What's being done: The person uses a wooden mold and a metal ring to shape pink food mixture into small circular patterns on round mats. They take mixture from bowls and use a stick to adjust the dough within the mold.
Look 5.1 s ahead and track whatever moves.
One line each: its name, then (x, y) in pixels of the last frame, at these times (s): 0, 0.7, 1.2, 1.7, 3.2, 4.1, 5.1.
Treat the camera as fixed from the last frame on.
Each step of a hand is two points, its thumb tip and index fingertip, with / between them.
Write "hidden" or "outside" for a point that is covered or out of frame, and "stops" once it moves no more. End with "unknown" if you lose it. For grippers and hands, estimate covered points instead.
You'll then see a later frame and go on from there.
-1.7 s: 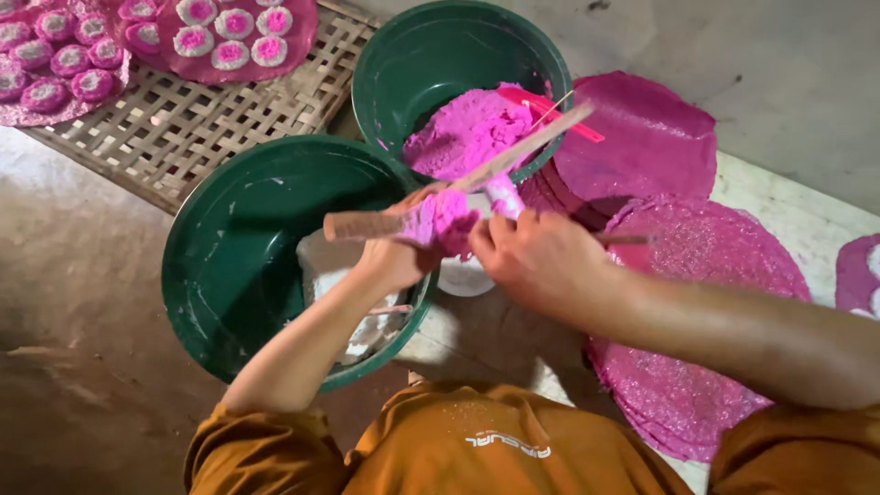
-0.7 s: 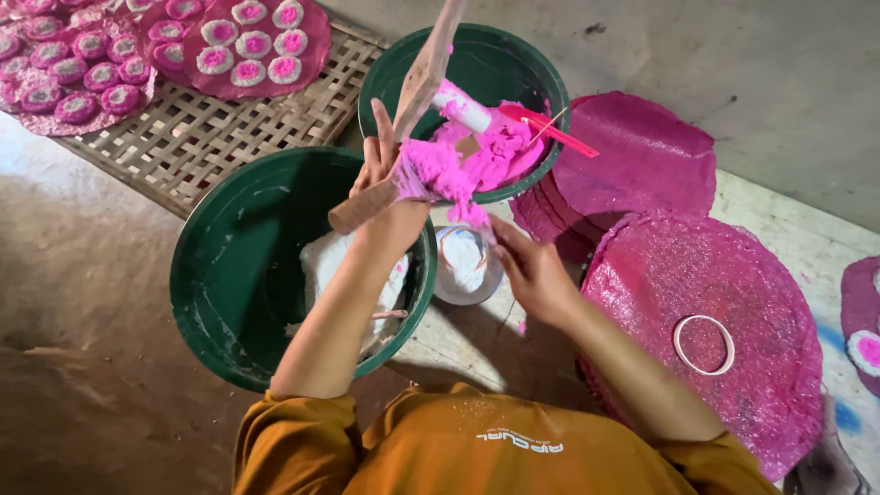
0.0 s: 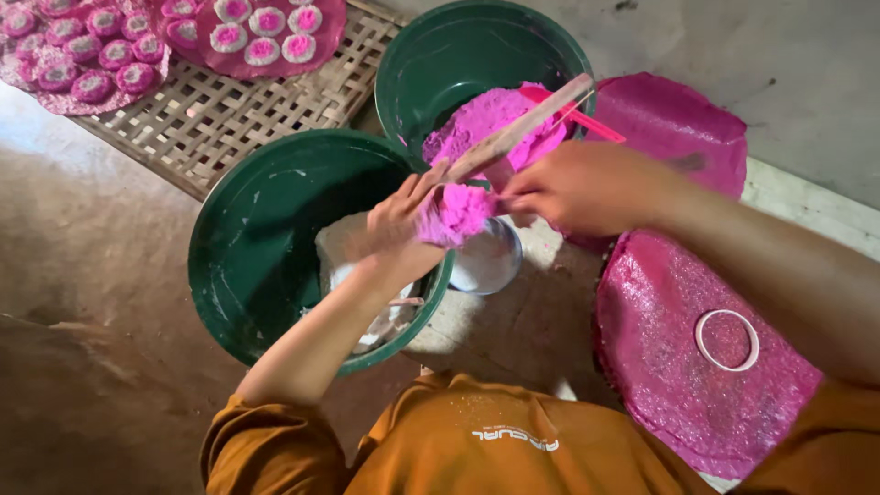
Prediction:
wooden dough press with brass nozzle: (447, 193) (441, 213) (443, 217) (431, 204) (377, 174) (540, 215) outside
wooden stick: (564, 190) (585, 249) (601, 272) (648, 238) (581, 136) (573, 139) (573, 139)
left hand: (454, 223)/(449, 182) (458, 248)/(462, 205) (457, 245)/(459, 198) (441, 223)/(438, 180) (379, 230)/(386, 192) (497, 292)/(520, 276) (788, 362)/(813, 341)
right hand: (524, 214)/(514, 209) (506, 258)/(496, 237) (512, 263)/(505, 238) (578, 254)/(552, 219) (572, 153)/(552, 119) (633, 174)/(570, 99) outside

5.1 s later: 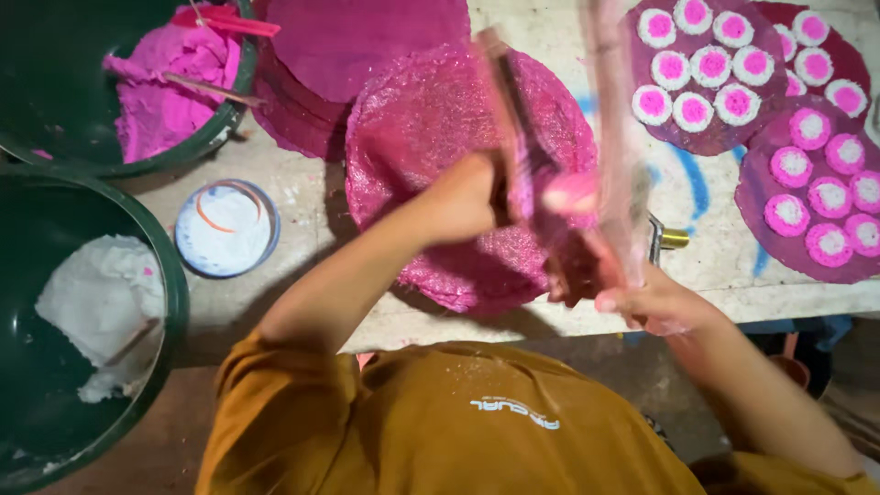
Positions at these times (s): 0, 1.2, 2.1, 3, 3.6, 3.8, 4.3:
wooden dough press with brass nozzle: (571, 193) (504, 191) (457, 166) (490, 176) (642, 158) (652, 164) (670, 164)
white shaping ring: (438, 209) (438, 209) (438, 209) (438, 209) (438, 163) (431, 123) (433, 150)
left hand: (498, 214)/(510, 185) (356, 151)/(383, 89) (309, 115)/(333, 103) (368, 110)/(403, 97) (451, 201)/(398, 109) (409, 146)/(344, 81) (419, 188)/(424, 177)
right hand: (597, 304)/(582, 226) (618, 203)/(586, 247) (522, 166)/(531, 220) (572, 180)/(567, 230) (719, 212)/(628, 226) (728, 225)/(625, 226) (742, 226)/(634, 233)

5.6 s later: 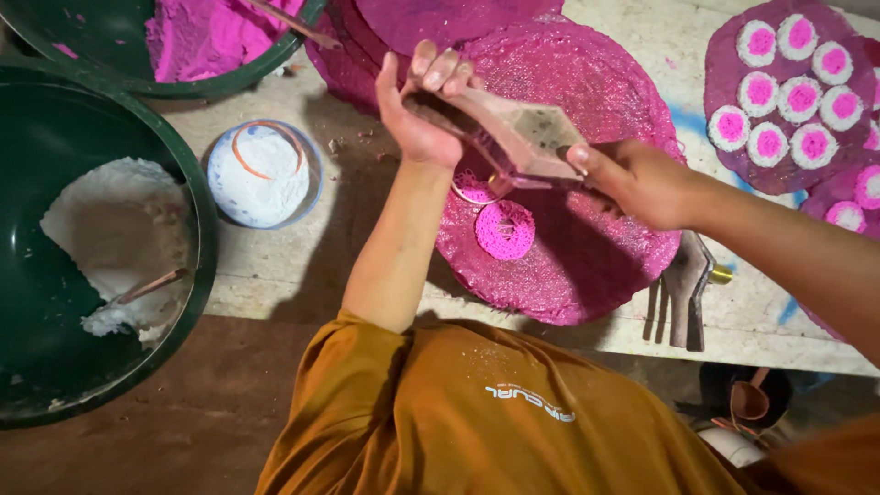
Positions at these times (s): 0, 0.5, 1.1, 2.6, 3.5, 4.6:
wooden dough press with brass nozzle: (523, 140) (504, 139) (664, 160) (546, 149) (529, 130) (717, 199)
left hand: (382, 53)/(414, 76) (368, 37)/(402, 67) (479, 218)/(483, 130) (445, 35)/(473, 46) (435, 34)/(443, 64) (483, 212)/(500, 130)
right hand: (573, 148)/(580, 187) (553, 158)/(558, 195) (732, 202)/(656, 215) (604, 150)/(587, 205) (574, 143)/(575, 166) (746, 277)/(677, 272)

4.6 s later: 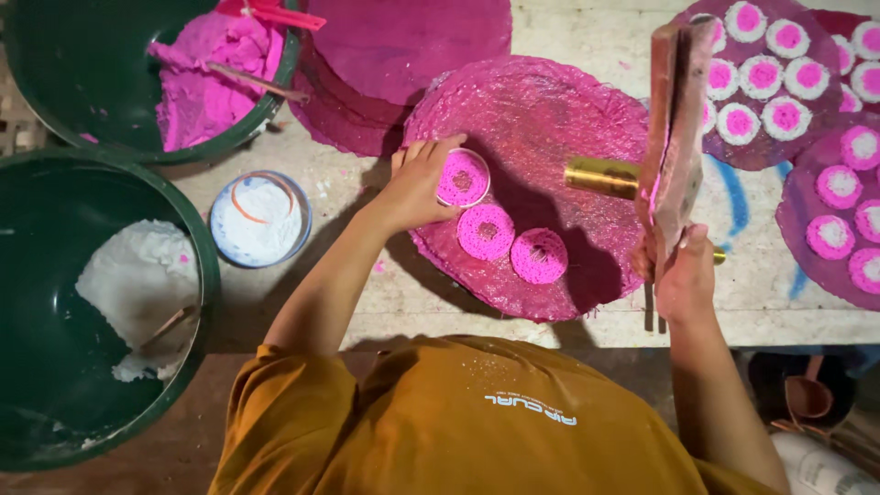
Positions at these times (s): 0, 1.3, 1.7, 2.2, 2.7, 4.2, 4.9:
wooden dough press with brass nozzle: (670, 165) (475, 470) (306, 245) (131, 254) (95, 191) outside (9, 182)
wooden stick: (257, 83) (257, 83) (257, 83) (257, 83) hidden (195, 149) (128, 152)
white shaping ring: (462, 179) (496, 159) stops
pink dough ring: (462, 180) (462, 180) (462, 180) (488, 198) (189, 165) hidden hidden
left hand: (458, 216)/(460, 138) (368, 462)/(418, 418) (303, 323)/(319, 306) (165, 311)/(170, 278) (148, 216)/(102, 168) (41, 113)/(20, 103) (49, 207)/(41, 178)
right hand: (709, 232)/(651, 242) outside/(610, 443) (432, 192)/(423, 133) (474, 206)/(470, 198) (229, 228)/(156, 190) (209, 155)/(195, 147) (82, 197)/(59, 178)

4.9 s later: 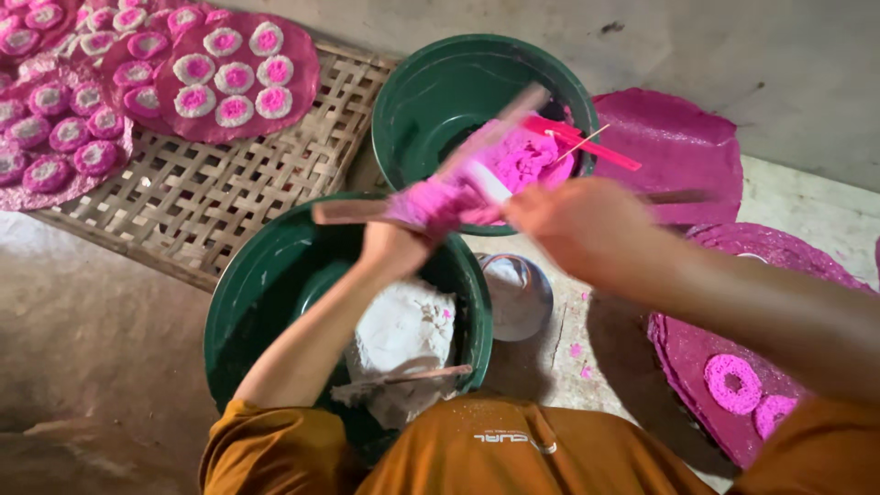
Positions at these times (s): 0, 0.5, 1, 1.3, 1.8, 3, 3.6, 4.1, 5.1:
wooden dough press with brass nozzle: (433, 193) (425, 193) (424, 188) (402, 145) (408, 127) (685, 386) (858, 413) outside outside
wooden stick: (605, 203) (606, 219) (599, 230) (466, 147) (505, 181) (558, 162) stops
round pink mesh mat: (777, 344) (777, 344) (777, 344) (777, 344) (777, 344) (777, 344) (777, 344) (779, 314) outside
left hand: (451, 217)/(451, 195) (431, 225)/(425, 181) (425, 209)/(418, 177) (426, 166)/(392, 115) (436, 157)/(424, 118) (657, 395)/(653, 367) (848, 451)/(851, 402) (683, 291)/(652, 249) (806, 257)/(869, 253)
right hand: (545, 225)/(526, 207) (571, 244)/(541, 215) (550, 244)/(524, 220) (500, 200)/(489, 168) (515, 201)/(509, 174) (772, 438)/(836, 421) outside/(823, 419) outside outside/(869, 419)

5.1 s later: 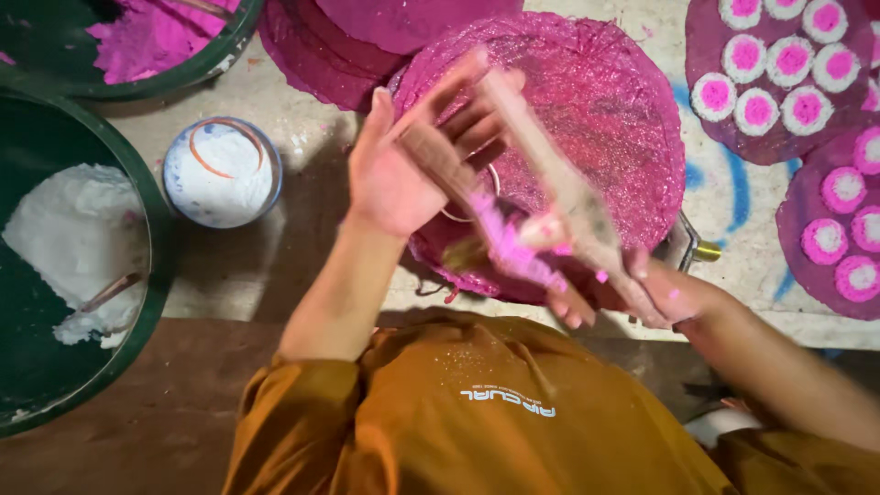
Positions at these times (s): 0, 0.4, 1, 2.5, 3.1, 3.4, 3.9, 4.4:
wooden dough press with brass nozzle: (536, 220) (563, 167) (531, 148) (703, 122) (537, 97) (491, 90) (489, 77) (552, 83)
white shaping ring: (469, 190) (469, 190) (469, 190) (482, 119) (469, 131) stops
left hand: (374, 98)/(475, 80) (419, 89)/(445, 52) (393, 71)/(412, 60) (481, 174)/(469, 56) outside outside/(380, 13) outside (422, 24)/(468, 29)
right hand: (647, 270)/(570, 269) (655, 172)/(613, 196) (595, 161)/(606, 214) (799, 176)/(674, 169) (593, 108)/(583, 172) (547, 100)/(563, 163) (540, 94)/(547, 132) (622, 101)/(607, 149)

